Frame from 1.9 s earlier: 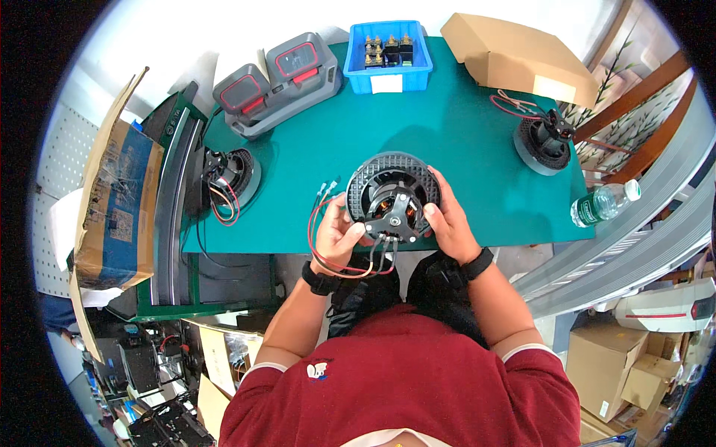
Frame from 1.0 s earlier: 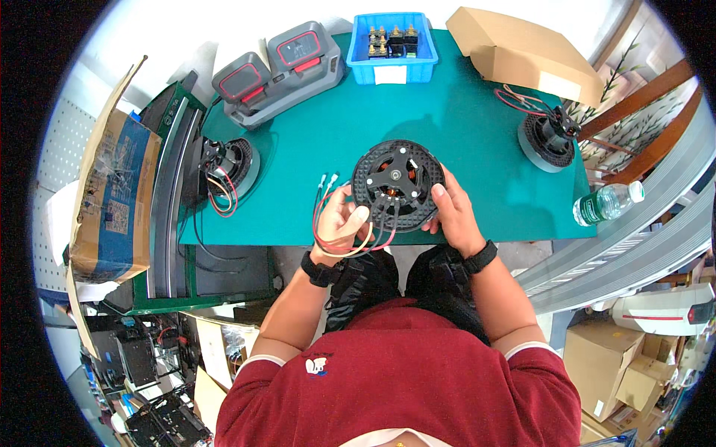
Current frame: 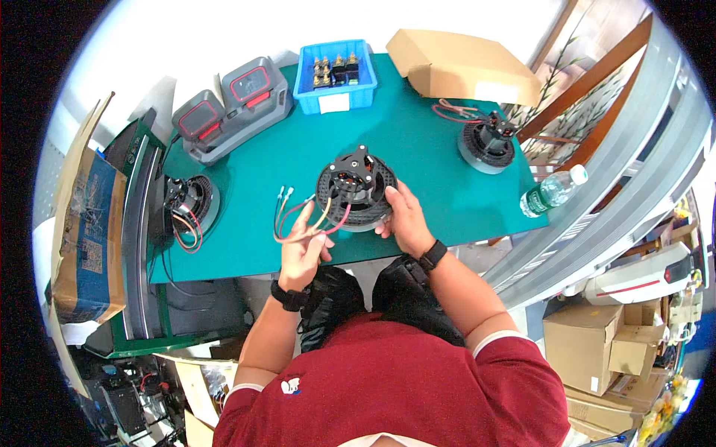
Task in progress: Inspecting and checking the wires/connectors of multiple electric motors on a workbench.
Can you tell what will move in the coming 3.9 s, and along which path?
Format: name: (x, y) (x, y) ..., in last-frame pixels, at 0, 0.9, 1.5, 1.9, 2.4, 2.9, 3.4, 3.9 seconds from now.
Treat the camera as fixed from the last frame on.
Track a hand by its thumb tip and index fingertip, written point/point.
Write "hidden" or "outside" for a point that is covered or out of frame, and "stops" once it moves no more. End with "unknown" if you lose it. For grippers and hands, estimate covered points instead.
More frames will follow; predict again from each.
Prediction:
black and silver electric motor with wires: (356, 190) (408, 140) stops
black and silver electric motor with wires: (192, 202) (192, 202) (192, 202) (192, 202) (192, 202) (194, 203) (193, 204) (247, 204)
left hand: (321, 231)/(315, 206) (327, 242)/(326, 222) (327, 245)/(326, 225) (286, 241)/(277, 229) (172, 244)/(166, 238) (192, 204)/(171, 180) (198, 201)/(176, 182) (244, 205)/(224, 172)
right hand: (388, 189)/(381, 179) (432, 144)/(426, 148) (433, 147)/(432, 152) (434, 175)/(454, 152) (408, 211)/(419, 183) (403, 218)/(407, 194) (402, 217)/(405, 194) (344, 224)/(344, 203)

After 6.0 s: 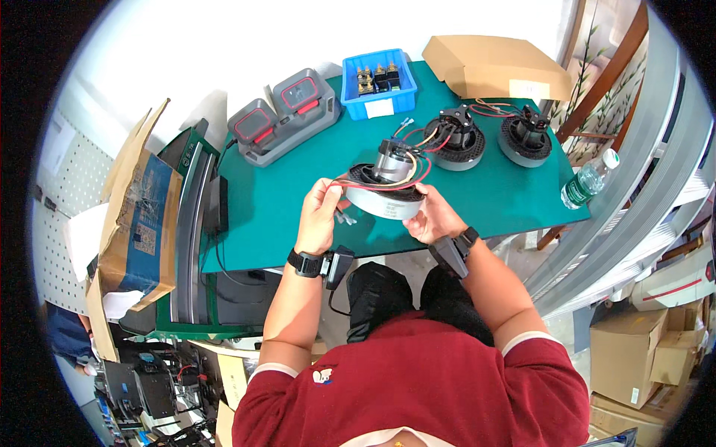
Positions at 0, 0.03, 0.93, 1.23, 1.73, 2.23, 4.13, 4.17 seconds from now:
black and silver electric motor with wires: (386, 186) (386, 185) (380, 190) (381, 191) (389, 187) (371, 222) (365, 225) (365, 225)
left hand: (336, 185)/(341, 189) (336, 184)/(341, 189) (330, 192)/(337, 198) (332, 200)/(336, 193) (340, 222)/(373, 228) (339, 222)/(344, 204) (342, 236)/(344, 224) (342, 236)/(345, 225)
right hand: (418, 180)/(397, 202) (418, 179)/(396, 202) (414, 181)/(394, 202) (412, 186)/(394, 202) (423, 185)/(401, 191) (401, 224)/(391, 212) (398, 212)/(388, 217) (399, 211)/(388, 218)

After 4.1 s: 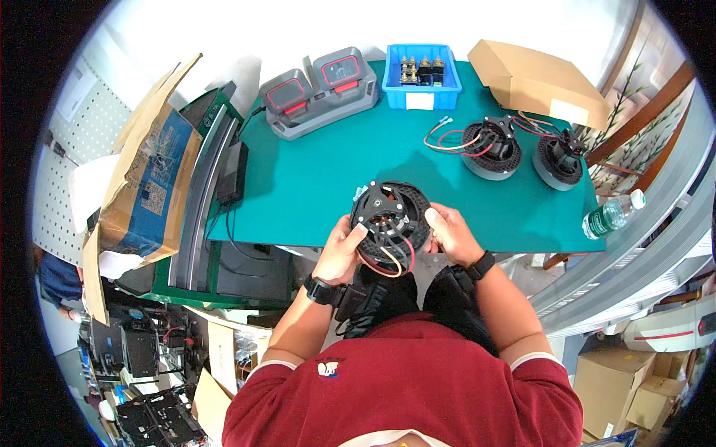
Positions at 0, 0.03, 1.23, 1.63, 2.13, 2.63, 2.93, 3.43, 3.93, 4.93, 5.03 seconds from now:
black and silver electric motor with wires: (389, 218) (390, 218) (317, 171) (281, 169) stops
left hand: (364, 226)/(368, 214) (364, 225)/(368, 214) (297, 176)/(305, 176) (264, 173)/(271, 176) (266, 173)/(269, 175) (262, 173)/(268, 178) (262, 176)/(268, 181) (259, 178)/(264, 185) (261, 196)/(254, 183) (408, 216)/(414, 213) (409, 216)/(414, 212)
right hand: (427, 211)/(414, 214) (428, 210)/(414, 215) (439, 212)/(436, 211) (440, 211)/(444, 222) (440, 213)/(447, 226) (440, 211)/(447, 226) (438, 212)/(442, 228) (435, 213)/(438, 228) (432, 212)/(428, 213) (487, 143)/(493, 114) (487, 143)/(493, 115)

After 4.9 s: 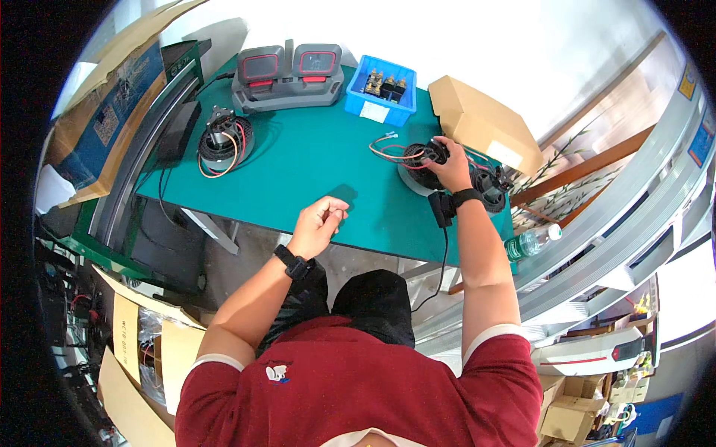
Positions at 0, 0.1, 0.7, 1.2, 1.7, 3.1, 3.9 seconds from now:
black and silver electric motor with wires: (425, 167) (423, 167) (380, 192) (329, 243) (286, 262) (300, 254) (307, 254)
left hand: (339, 211)/(345, 209) (340, 210)/(345, 208) (338, 205)/(339, 187) (290, 276)/(310, 221) (247, 307)/(285, 233) (254, 280)/(303, 228) (260, 276)/(309, 225)
right hand: (424, 163)/(437, 139) (424, 162)/(437, 140) (398, 170)/(394, 161) (347, 217)/(344, 174) (302, 235)/(286, 183) (313, 222)/(304, 179) (316, 230)/(312, 189)

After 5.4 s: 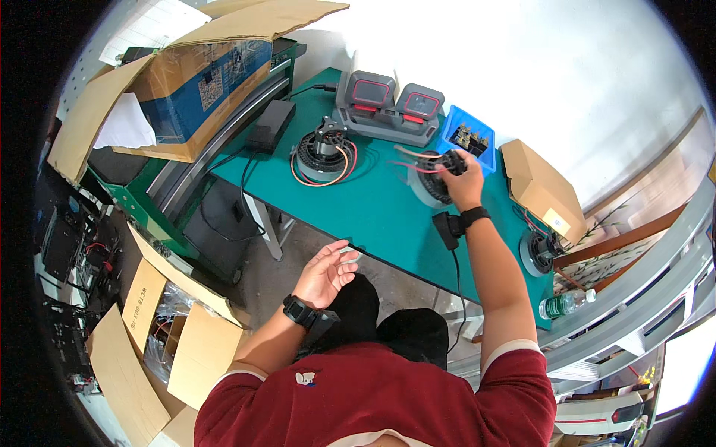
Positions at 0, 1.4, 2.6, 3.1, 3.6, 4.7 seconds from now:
black and silver electric motor with wires: (435, 178) (405, 192) (401, 187) stops
black and silver electric motor with wires: (539, 251) (539, 251) (539, 251) (538, 252) (533, 250) (470, 285)
left hand: (336, 252)/(345, 243) (357, 127)/(353, 111) (368, 127)/(371, 119) (423, 125)/(426, 106) (450, 269)/(459, 256) (439, 234)/(445, 231)
right hand: (440, 166)/(455, 154) (407, 186)/(421, 165) (513, 234)/(531, 221) (538, 243)/(561, 232) (536, 242)/(553, 233) (500, 270)/(484, 248)

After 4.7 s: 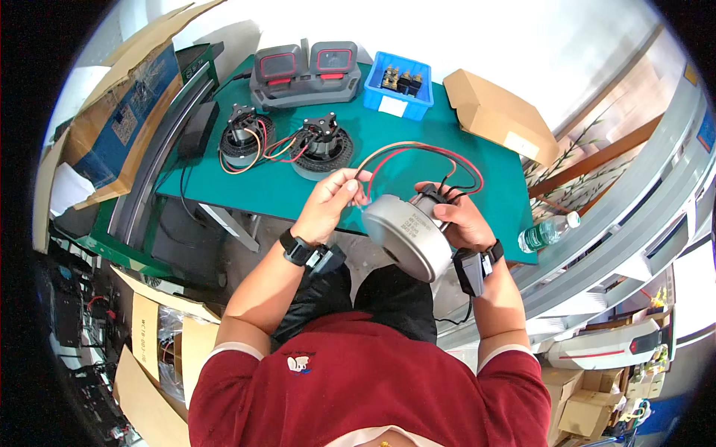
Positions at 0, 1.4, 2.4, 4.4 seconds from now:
black and silver electric motor with wires: (412, 231) (365, 234) (370, 236) (377, 232)
left hand: (357, 185)/(369, 179) (308, 239)/(348, 207) (313, 237)/(355, 209) (339, 238)/(371, 199)
right hand: (436, 208)/(419, 187) (382, 224)/(358, 180) (390, 230)/(367, 181) (396, 239)/(391, 196)

